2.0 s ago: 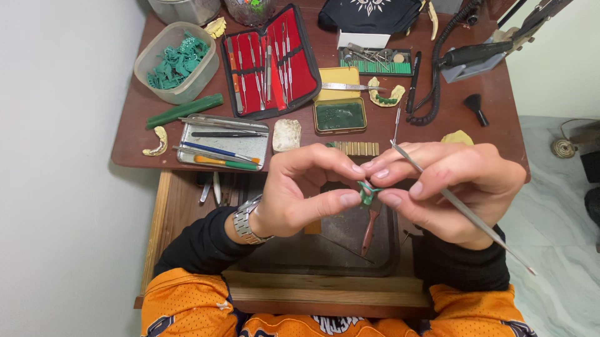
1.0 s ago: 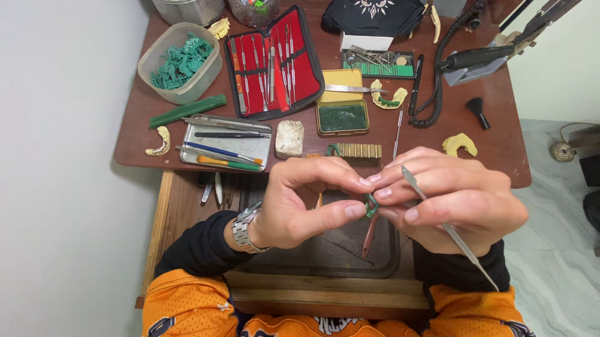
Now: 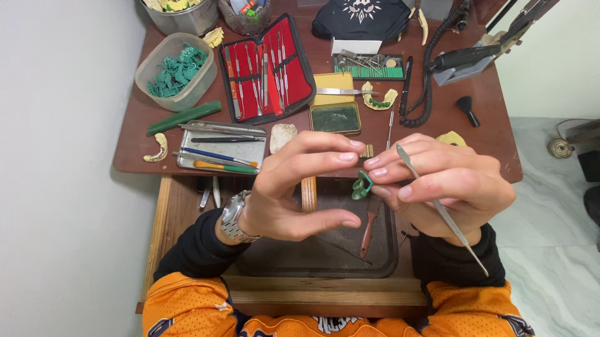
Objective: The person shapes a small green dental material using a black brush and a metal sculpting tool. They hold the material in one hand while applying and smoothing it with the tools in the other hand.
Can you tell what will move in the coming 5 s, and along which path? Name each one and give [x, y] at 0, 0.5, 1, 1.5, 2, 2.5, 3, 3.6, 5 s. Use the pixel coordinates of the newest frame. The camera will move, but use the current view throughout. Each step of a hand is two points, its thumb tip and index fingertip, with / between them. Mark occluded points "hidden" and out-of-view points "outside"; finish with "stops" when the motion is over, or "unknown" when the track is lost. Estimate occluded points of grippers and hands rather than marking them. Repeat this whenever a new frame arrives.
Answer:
small green dental wax piece: [362, 185] [356, 193] [353, 193] [357, 175] [341, 180] [338, 183] [343, 185] [347, 186] [350, 185]
metal sculpting tool: [442, 210] [435, 219] [434, 222] [437, 206] [415, 208] [413, 207] [415, 205] [422, 205] [426, 211]
left hand: [359, 224]/[350, 158] [356, 214]/[351, 177] [354, 208]/[349, 178] [360, 184]/[356, 163] [347, 202]/[338, 163] [342, 199]/[337, 168] [346, 204]/[336, 168] [352, 206]/[337, 173] [347, 197]/[336, 180]
right hand: [376, 190]/[403, 191] [371, 197]/[395, 202] [368, 199]/[393, 201] [368, 178]/[394, 180] [353, 190]/[372, 188] [350, 193]/[371, 192] [357, 191]/[372, 192] [360, 189]/[382, 186] [355, 193]/[391, 193]

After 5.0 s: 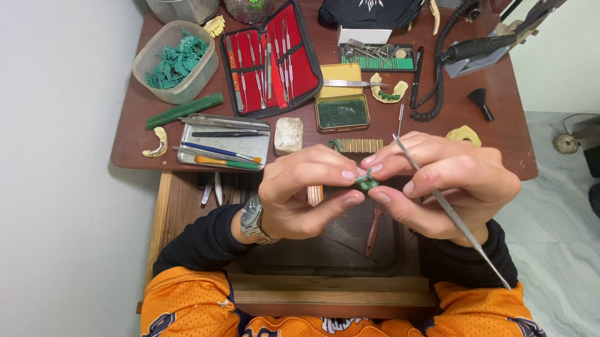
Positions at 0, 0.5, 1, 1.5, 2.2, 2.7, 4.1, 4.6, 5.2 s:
small green dental wax piece: [366, 183] [364, 186] [363, 189] [362, 188] [362, 189] [374, 202] [368, 173] [371, 181] [374, 182]
metal sculpting tool: [451, 212] [448, 213] [447, 213] [446, 213] [446, 212] [453, 221] [467, 206] [466, 207] [450, 212]
left hand: [362, 196]/[351, 178] [361, 196]/[348, 186] [362, 199]/[347, 188] [362, 200]/[345, 190] [359, 200]/[341, 194] [364, 217]/[340, 191] [366, 187]/[371, 176] [366, 190]/[366, 182] [364, 197]/[362, 191]
right hand: [371, 192]/[411, 192] [370, 200]/[408, 193] [370, 200]/[407, 196] [370, 200]/[406, 196] [369, 200]/[406, 193] [386, 209]/[423, 208] [407, 174]/[437, 181] [404, 174]/[434, 181] [383, 192]/[412, 191]

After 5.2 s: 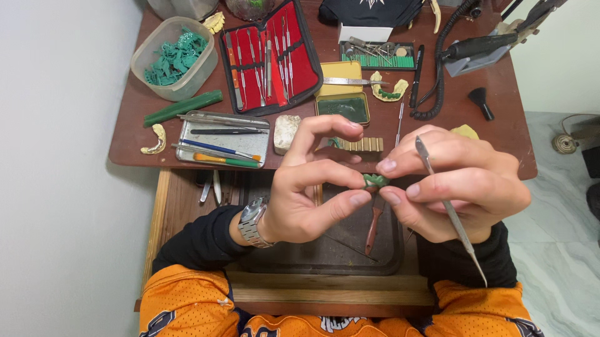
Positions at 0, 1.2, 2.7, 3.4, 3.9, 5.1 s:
small green dental wax piece: [375, 181] [369, 187] [372, 191] [371, 192] [372, 192] [372, 197]
left hand: [365, 196]/[363, 189] [355, 193]/[353, 185] [360, 196]/[358, 190] [353, 195]/[356, 188] [355, 194]/[359, 187] [357, 200]/[361, 187]
right hand: [384, 191]/[413, 190] [380, 198]/[411, 190] [378, 201]/[410, 194] [378, 204]/[411, 194] [375, 204]/[407, 194] [379, 208]/[411, 200]

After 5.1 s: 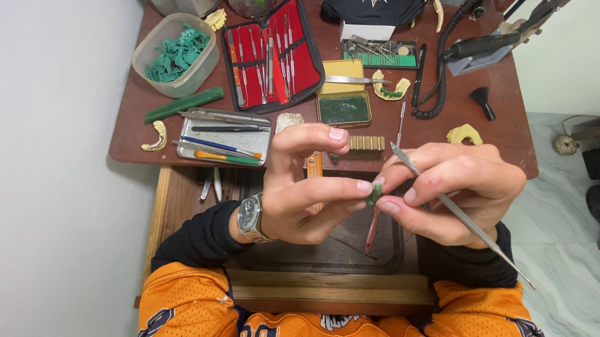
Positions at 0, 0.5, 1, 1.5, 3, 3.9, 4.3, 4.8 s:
small green dental wax piece: [374, 195] [373, 196] [371, 194] [368, 196] [363, 199] [364, 203] [365, 201] [360, 204]
left hand: [358, 198]/[363, 185] [359, 197]/[363, 188] [364, 199]/[359, 192] [361, 206]/[352, 191] [352, 209]/[349, 197] [343, 211]/[350, 205] [363, 213]/[349, 199] [362, 219]/[328, 192]
right hand: [381, 206]/[413, 199] [385, 202]/[408, 196] [387, 204]/[416, 197] [383, 207]/[417, 199] [379, 212]/[413, 204] [380, 208]/[411, 203] [376, 208]/[411, 203] [379, 217]/[405, 208]

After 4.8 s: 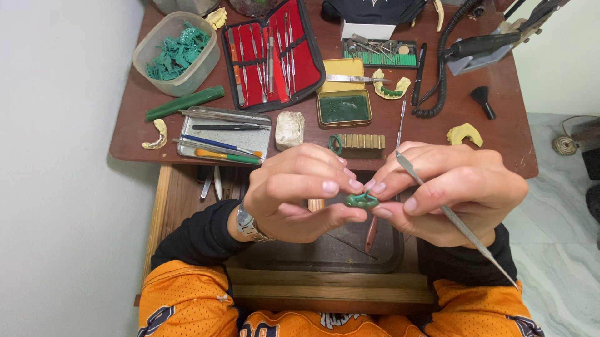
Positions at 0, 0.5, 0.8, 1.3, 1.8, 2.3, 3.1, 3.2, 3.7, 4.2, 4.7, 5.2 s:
small green dental wax piece: [361, 200] [364, 199] [361, 195] [384, 147] [427, 109] [419, 74] [409, 86] [407, 83] [400, 93] [408, 101] [409, 134] [400, 142]
metal sculpting tool: [456, 219] [472, 217] [455, 221] [463, 198] [478, 164] [443, 134] [432, 130] [432, 130] [433, 132] [434, 132] [435, 137] [438, 145]
left hand: [363, 216]/[329, 188] [363, 211]/[350, 191] [359, 205]/[351, 180] [356, 268]/[355, 257] [417, 326]/[438, 331] [415, 319]/[442, 329] [416, 312]/[445, 329] [416, 311]/[447, 330] [417, 314]/[445, 329] [417, 312]/[445, 328] [415, 318]/[444, 327] [415, 317]/[443, 327]
right hand: [380, 214]/[406, 205] [392, 204]/[426, 196] [377, 199]/[411, 199] [397, 157]/[434, 170] [422, 127]/[464, 135] [409, 98]/[431, 108] [401, 102]/[416, 108] [400, 103]/[415, 108] [404, 111]/[415, 110] [401, 119]/[417, 114] [403, 142]/[424, 135] [397, 149]/[419, 139]

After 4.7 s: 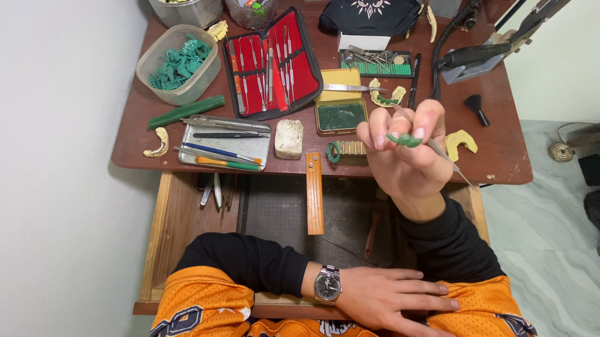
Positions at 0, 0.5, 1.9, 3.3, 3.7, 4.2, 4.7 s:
small green dental wax piece: [405, 140] [396, 148] [396, 190] [392, 173] stops
metal sculpting tool: [429, 143] [432, 151] [459, 196] stops
right hand: [399, 148]/[419, 141] [394, 155]/[414, 145] [408, 201]/[432, 189] [397, 183]/[431, 179] [399, 187]/[430, 184] stops

